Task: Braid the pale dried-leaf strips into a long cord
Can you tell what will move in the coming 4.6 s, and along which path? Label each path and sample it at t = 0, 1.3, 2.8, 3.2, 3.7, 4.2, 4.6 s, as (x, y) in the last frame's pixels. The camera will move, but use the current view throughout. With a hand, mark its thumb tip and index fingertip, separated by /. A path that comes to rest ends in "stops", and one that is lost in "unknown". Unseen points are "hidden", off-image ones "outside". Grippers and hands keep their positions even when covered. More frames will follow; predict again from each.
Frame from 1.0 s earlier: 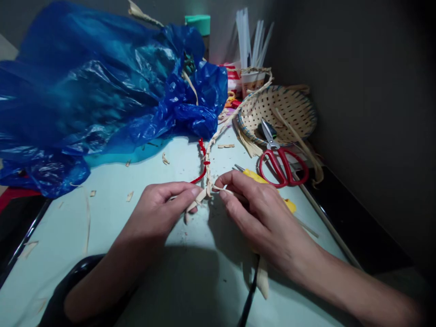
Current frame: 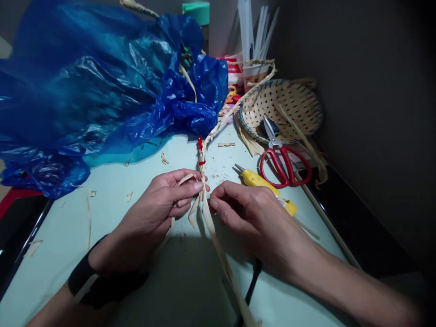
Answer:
left hand: (209, 185)/(203, 184) (215, 195)/(210, 177) (213, 189)/(204, 181) (206, 194)/(201, 199) (198, 189)/(202, 201) (215, 206)/(206, 189) (213, 202)/(205, 197)
right hand: (215, 202)/(215, 209) (217, 196)/(216, 188) (217, 196)/(217, 201) (212, 196)/(212, 200) stops

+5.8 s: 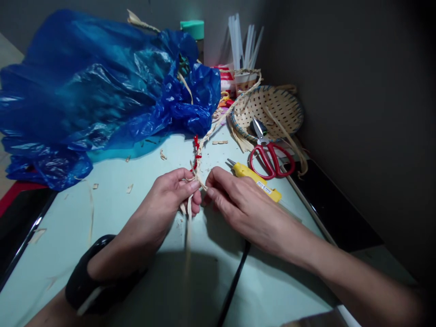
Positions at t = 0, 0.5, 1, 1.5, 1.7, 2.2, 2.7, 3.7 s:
left hand: (205, 181)/(201, 192) (207, 184)/(200, 193) (202, 185)/(200, 193) (198, 184)/(200, 187) (197, 183)/(198, 188) (194, 180)/(190, 172) (196, 181)/(192, 175) (208, 196)/(215, 209)
right hand: (209, 189)/(214, 198) (209, 192)/(215, 199) (204, 215)/(195, 207) (200, 211)/(199, 212) (197, 187)/(199, 191) (195, 180)/(193, 201) (199, 180)/(199, 199) (201, 180)/(199, 193)

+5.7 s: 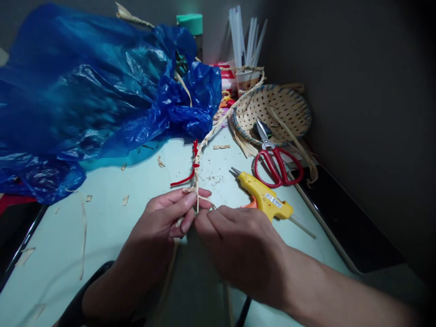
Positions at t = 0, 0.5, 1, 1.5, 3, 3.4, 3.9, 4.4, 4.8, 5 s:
braided dried-leaf cord with red tie: (197, 165) (198, 166) (200, 166) (197, 166) (198, 166) (197, 167) (194, 164) (191, 158) (195, 164) (194, 163)
left hand: (203, 191)/(207, 196) (197, 198)/(207, 193) (204, 198)/(208, 197) (206, 193)/(210, 199) (204, 195)/(207, 205) (208, 197)/(210, 202) (200, 194)/(206, 200) (199, 194)/(205, 191) (204, 199)/(207, 196) (202, 196)/(205, 201)

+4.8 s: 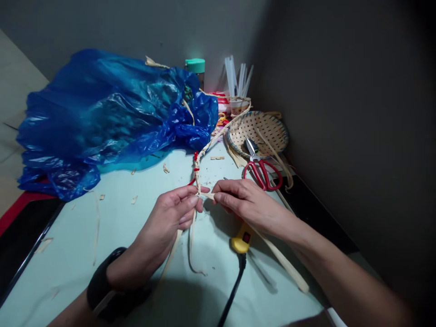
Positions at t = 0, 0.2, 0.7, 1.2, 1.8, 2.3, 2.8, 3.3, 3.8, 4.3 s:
loose pale dried-leaf strip: (273, 151) (273, 151) (273, 151) (273, 151) (272, 146) (216, 189) (225, 179) (232, 173) (261, 149) (229, 256)
left hand: (203, 196)/(206, 195) (202, 193)/(204, 198) (204, 195)/(203, 206) (204, 192)/(204, 202) (200, 191)/(201, 200) (200, 189)/(203, 199) (205, 193)/(209, 200) (206, 189)/(200, 201) (204, 192)/(200, 204) (204, 193)/(206, 202)
right hand: (215, 195)/(221, 209) (216, 192)/(211, 201) (213, 194)/(215, 204) (245, 162)/(245, 168) (271, 151)/(267, 138) (216, 195)/(210, 171) (218, 184)/(222, 167) (224, 182)/(226, 174) (256, 152)/(267, 147) (217, 241)/(212, 261)

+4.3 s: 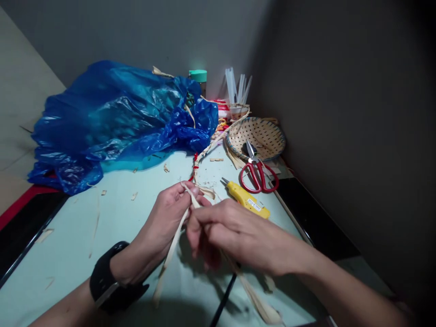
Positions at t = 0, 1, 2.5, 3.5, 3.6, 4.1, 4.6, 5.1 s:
braided dried-leaf cord with red tie: (196, 167) (193, 168) (191, 178) (193, 171) stops
loose pale dried-leaf strip: (221, 247) (203, 264) (196, 308) (196, 281) (197, 283) (197, 292) (198, 283) (212, 301)
left hand: (201, 189)/(202, 198) (200, 189)/(201, 194) (200, 201)/(192, 207) (196, 195)/(191, 210) (196, 195)/(192, 209) (191, 196)/(193, 194) (190, 197)/(186, 207) (200, 209)/(200, 222)
right hand: (210, 231)/(203, 249) (192, 243)/(184, 268) outside (204, 199)/(203, 210) (204, 199)/(203, 210) (194, 191)/(201, 205) (196, 192)/(193, 207) (192, 191)/(193, 200)

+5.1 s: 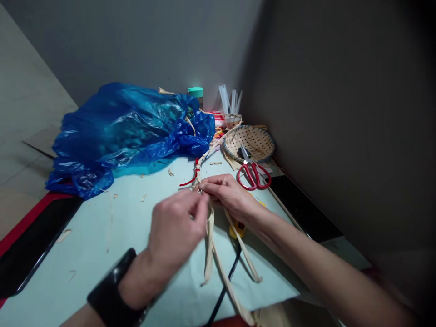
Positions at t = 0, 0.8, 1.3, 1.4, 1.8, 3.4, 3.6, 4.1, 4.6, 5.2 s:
loose pale dried-leaf strip: (220, 268) (170, 266) (173, 270) (177, 269) (172, 269) hidden hidden (122, 271) (145, 255) (166, 242)
left hand: (206, 201)/(206, 212) (201, 197)/(196, 197) (201, 199)/(189, 204) (201, 198)/(191, 205) (200, 194)/(189, 201) (199, 201)/(199, 208) (199, 202)/(200, 208) (190, 209)/(190, 219) (187, 199)/(186, 200) (201, 188)/(189, 189)
right hand: (198, 187)/(198, 195) (212, 202)/(206, 206) (210, 199)/(209, 204) (211, 199)/(209, 203) (196, 212)/(198, 210) (197, 191)/(198, 207) (194, 193)/(193, 205) (195, 189)/(190, 197) (194, 190)/(188, 197) (195, 189)/(193, 200)

